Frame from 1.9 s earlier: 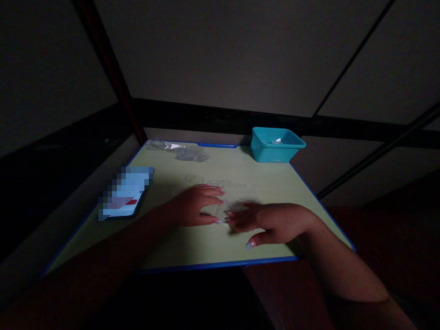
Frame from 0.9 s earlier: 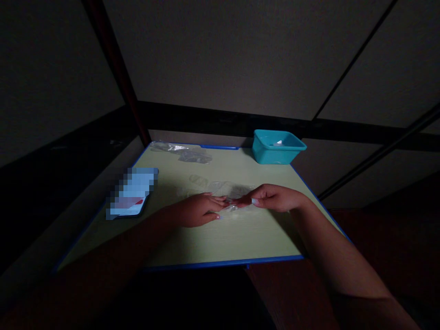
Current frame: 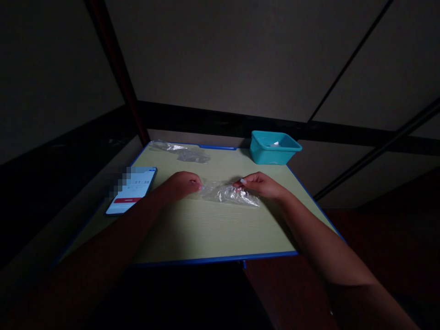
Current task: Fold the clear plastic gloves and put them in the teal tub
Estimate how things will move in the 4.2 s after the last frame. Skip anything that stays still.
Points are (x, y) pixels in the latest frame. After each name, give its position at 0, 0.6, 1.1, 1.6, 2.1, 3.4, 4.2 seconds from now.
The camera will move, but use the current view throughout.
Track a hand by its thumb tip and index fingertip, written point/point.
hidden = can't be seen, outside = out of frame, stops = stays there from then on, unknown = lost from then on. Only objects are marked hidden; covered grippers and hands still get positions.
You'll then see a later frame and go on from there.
left hand: (202, 186)/(200, 191) (216, 191)/(223, 178) (219, 189)/(219, 191) (223, 196)/(222, 199) (216, 194)/(216, 197) (215, 191)/(213, 193) (215, 191)/(210, 193)
right hand: (242, 182)/(235, 188) (239, 184)/(231, 184) (237, 187)/(229, 185) (243, 177)/(227, 178) (240, 181)/(238, 189) (245, 190)/(249, 192) (247, 190)/(251, 191)

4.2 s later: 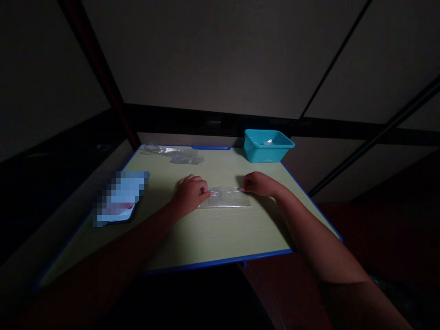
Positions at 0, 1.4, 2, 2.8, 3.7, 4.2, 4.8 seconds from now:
left hand: (210, 193)/(204, 195) (220, 217)/(232, 205) (211, 189)/(211, 184) (210, 199)/(207, 174) (230, 220)/(230, 189) (218, 202)/(211, 183) (228, 221)/(231, 195)
right hand: (242, 190)/(246, 191) (239, 177)/(241, 180) (219, 209)/(213, 186) (223, 198)/(216, 181) (222, 201)/(216, 185) stops

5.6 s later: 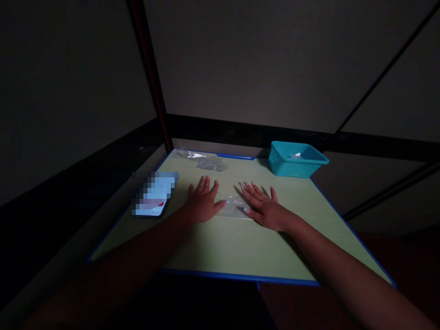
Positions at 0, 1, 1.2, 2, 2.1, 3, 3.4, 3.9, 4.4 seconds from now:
left hand: (226, 201)/(218, 182) (221, 186)/(219, 176) (217, 180)/(215, 176) (210, 191)/(207, 189) (210, 191)/(207, 188) (222, 195)/(221, 195) (221, 193)/(219, 194) (210, 189)/(205, 185) (212, 188)/(211, 187)
right hand: (245, 209)/(240, 188) (255, 198)/(249, 179) (257, 195)/(252, 182) (256, 196)/(252, 188) (255, 197)/(252, 189) (259, 194)/(253, 192) stops

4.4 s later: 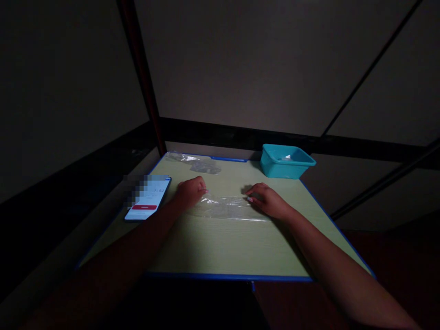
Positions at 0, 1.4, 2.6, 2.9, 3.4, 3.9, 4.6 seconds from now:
left hand: (206, 190)/(205, 190) (213, 204)/(206, 198) (209, 171)/(207, 185) (205, 167)/(214, 191) (209, 173)/(218, 189) (231, 226)/(242, 210) (226, 214)/(236, 204)
right hand: (250, 198)/(246, 195) (249, 199)/(246, 197) (249, 195)/(247, 194) (250, 193)/(247, 191) (264, 178)/(244, 183) (255, 188)/(260, 193) (253, 189)/(252, 197)

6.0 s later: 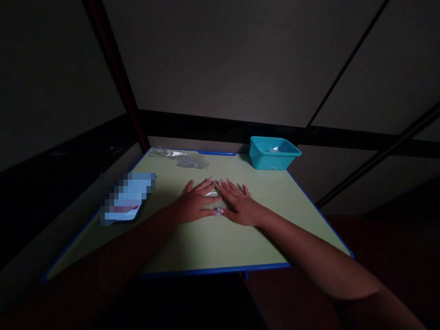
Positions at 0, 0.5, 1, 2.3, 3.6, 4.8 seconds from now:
left hand: (216, 213)/(221, 198) (215, 213)/(222, 198) (214, 205)/(213, 185) (208, 193)/(203, 174) (217, 210)/(218, 187) (205, 191)/(197, 196)
right hand: (219, 213)/(218, 185) (227, 210)/(225, 185) (225, 208)/(222, 186) (224, 210)/(221, 187) (224, 211)/(219, 186) (227, 218)/(218, 198)

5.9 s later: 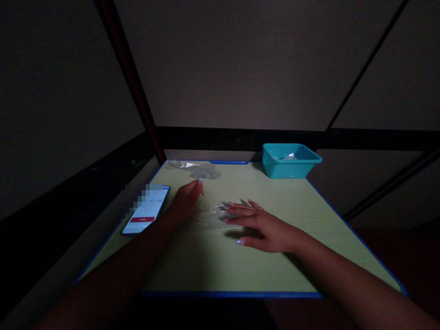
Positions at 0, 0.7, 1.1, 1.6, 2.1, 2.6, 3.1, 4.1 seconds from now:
clear plastic glove: (215, 216) (220, 215) (222, 217) (227, 216) (228, 216) (231, 216) (233, 217) (227, 216)
left hand: (200, 181)/(201, 194) (214, 197)/(208, 210) (218, 215)/(209, 214) (226, 226)/(214, 216) (223, 214)/(212, 210) (226, 226)/(232, 208) stops
right hand: (239, 245)/(223, 223) (239, 254)/(221, 231) (239, 226)/(227, 205) (238, 225)/(228, 204) (243, 216)/(242, 193) (243, 226)/(236, 203) (256, 231)/(248, 199) (237, 226)/(229, 201)

